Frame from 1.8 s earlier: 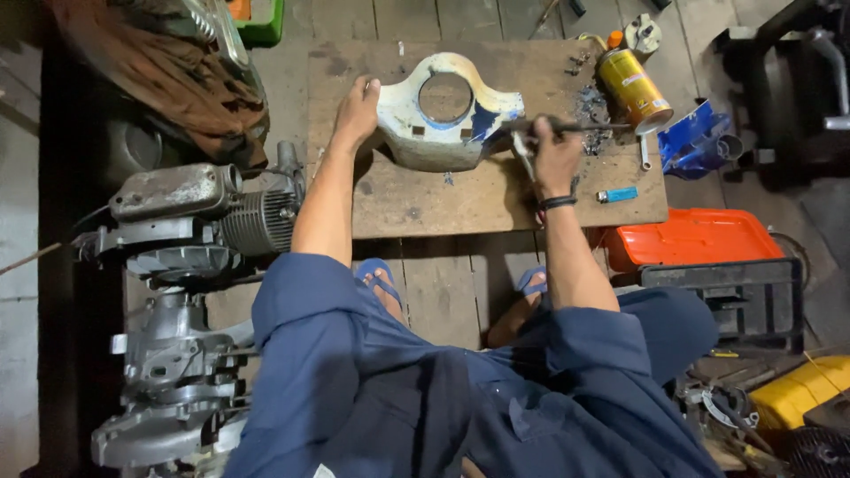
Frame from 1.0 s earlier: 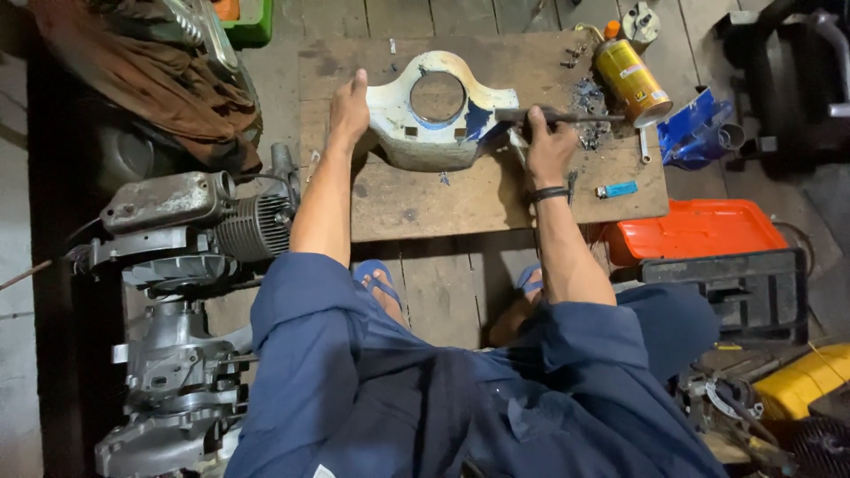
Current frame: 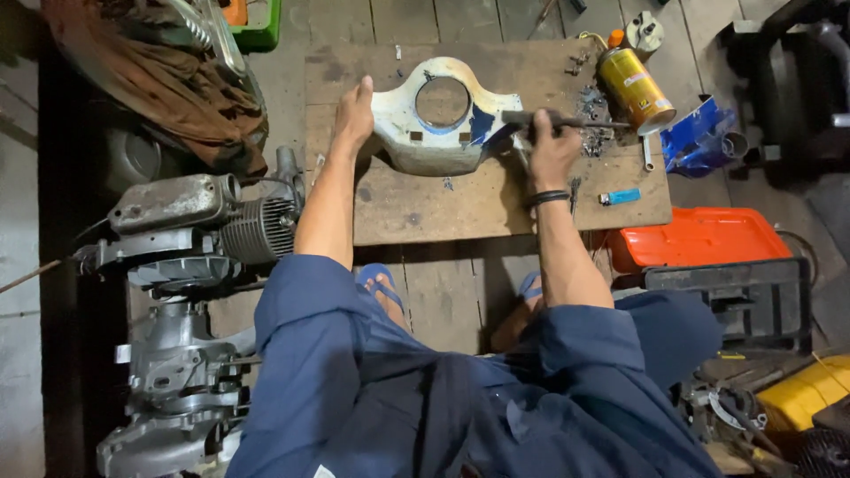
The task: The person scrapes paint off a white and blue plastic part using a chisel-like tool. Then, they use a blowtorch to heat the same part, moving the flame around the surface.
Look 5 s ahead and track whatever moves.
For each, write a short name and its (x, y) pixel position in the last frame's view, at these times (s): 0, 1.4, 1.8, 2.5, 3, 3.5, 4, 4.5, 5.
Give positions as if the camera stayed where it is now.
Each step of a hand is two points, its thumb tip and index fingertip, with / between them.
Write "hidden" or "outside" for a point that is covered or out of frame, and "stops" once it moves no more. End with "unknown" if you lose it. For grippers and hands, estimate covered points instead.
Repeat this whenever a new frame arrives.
flat metal chisel: (560, 121) (551, 134) (538, 134) (557, 118) (546, 115) (549, 112) (556, 131) (574, 122) (562, 150)
left hand: (367, 78)/(375, 90) (365, 76)/(368, 76) (367, 76)/(364, 76) (370, 68)/(363, 69) (373, 69)/(379, 74) (375, 70)/(373, 73) (377, 67)/(372, 72) (351, 44)/(355, 63) (378, 78)/(360, 75)
right hand: (540, 111)/(539, 112) (528, 126)/(526, 132) (513, 132)/(511, 134) (533, 115)/(534, 113) (520, 118)/(518, 118) (525, 112)/(524, 115) (547, 121)/(544, 128) (572, 112)/(557, 107) (544, 153)/(545, 139)

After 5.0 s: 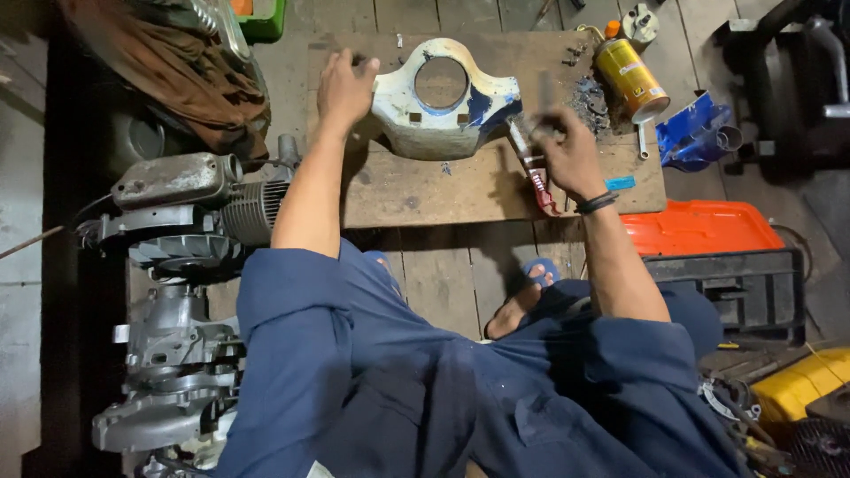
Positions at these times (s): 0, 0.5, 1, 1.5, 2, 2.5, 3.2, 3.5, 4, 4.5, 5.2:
flat metal chisel: (550, 122) (570, 112) (587, 178) stops
yellow canister blowtorch: (630, 78) (630, 78) (630, 78) (636, 72) (565, 127) (515, 233) (503, 262) (499, 262) (498, 256) (510, 224) (510, 245)
blue lighter: (619, 183) (619, 183) (619, 183) (619, 183) (619, 183) (619, 183) (619, 183) (619, 183) (611, 178) (564, 177) (575, 183)
left hand: (375, 59)/(358, 57) (363, 71)/(352, 63) (372, 34)/(362, 31) (427, 31)/(415, 17) (595, 123)/(535, 77) (541, 236)/(504, 196) (524, 271)/(491, 233) (518, 272)/(489, 236) (516, 269)/(491, 235) (528, 232)/(499, 192) (527, 251)/(498, 209)
right hand: (535, 132)/(536, 118) (569, 117)/(581, 111) (592, 116)/(602, 123) (623, 95)/(650, 91) (533, 197)/(564, 133) (539, 188)/(557, 175) (523, 226)/(539, 210) (522, 216)/(540, 209) (624, 179)/(614, 170) (540, 186)/(551, 164) (546, 191)/(564, 167)

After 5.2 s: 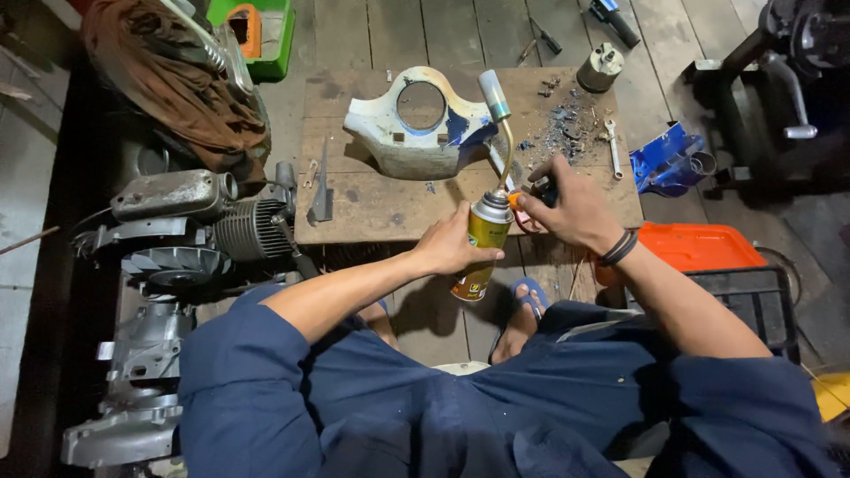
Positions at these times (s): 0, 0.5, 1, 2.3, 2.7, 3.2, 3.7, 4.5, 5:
yellow canister blowtorch: (482, 247) (480, 246) (497, 269) (483, 282) (483, 283) (485, 281) (483, 282) (481, 286) (481, 279)
blue lighter: (542, 189) (533, 203) (559, 126) hidden (598, 194) stops
left hand: (502, 257)/(475, 220) (500, 256)/(477, 216) (511, 284)/(498, 241) (499, 282)/(476, 253) (502, 281)/(478, 253) (503, 280)/(479, 252) (501, 281)/(478, 253) (499, 284)/(475, 257) (502, 276)/(478, 249)
right hand: (518, 199)/(534, 178) (514, 216)/(527, 200) (564, 106)/(551, 136) (558, 172)/(565, 163) (502, 232)/(507, 217) stops

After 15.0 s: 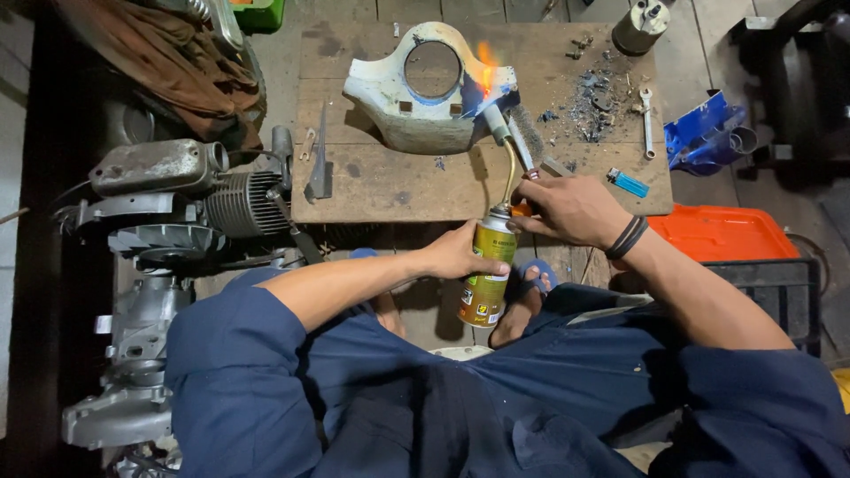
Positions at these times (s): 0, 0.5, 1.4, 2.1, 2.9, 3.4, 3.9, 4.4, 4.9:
left hand: (515, 272)/(492, 236) (507, 286)/(484, 243) (497, 288)/(474, 244) (498, 287)/(476, 244) (505, 285)/(483, 243) stops
right hand: (516, 222)/(528, 202) (511, 228)/(518, 206) (504, 227)/(509, 207) (505, 226)/(514, 208) (513, 227)/(519, 208) stops

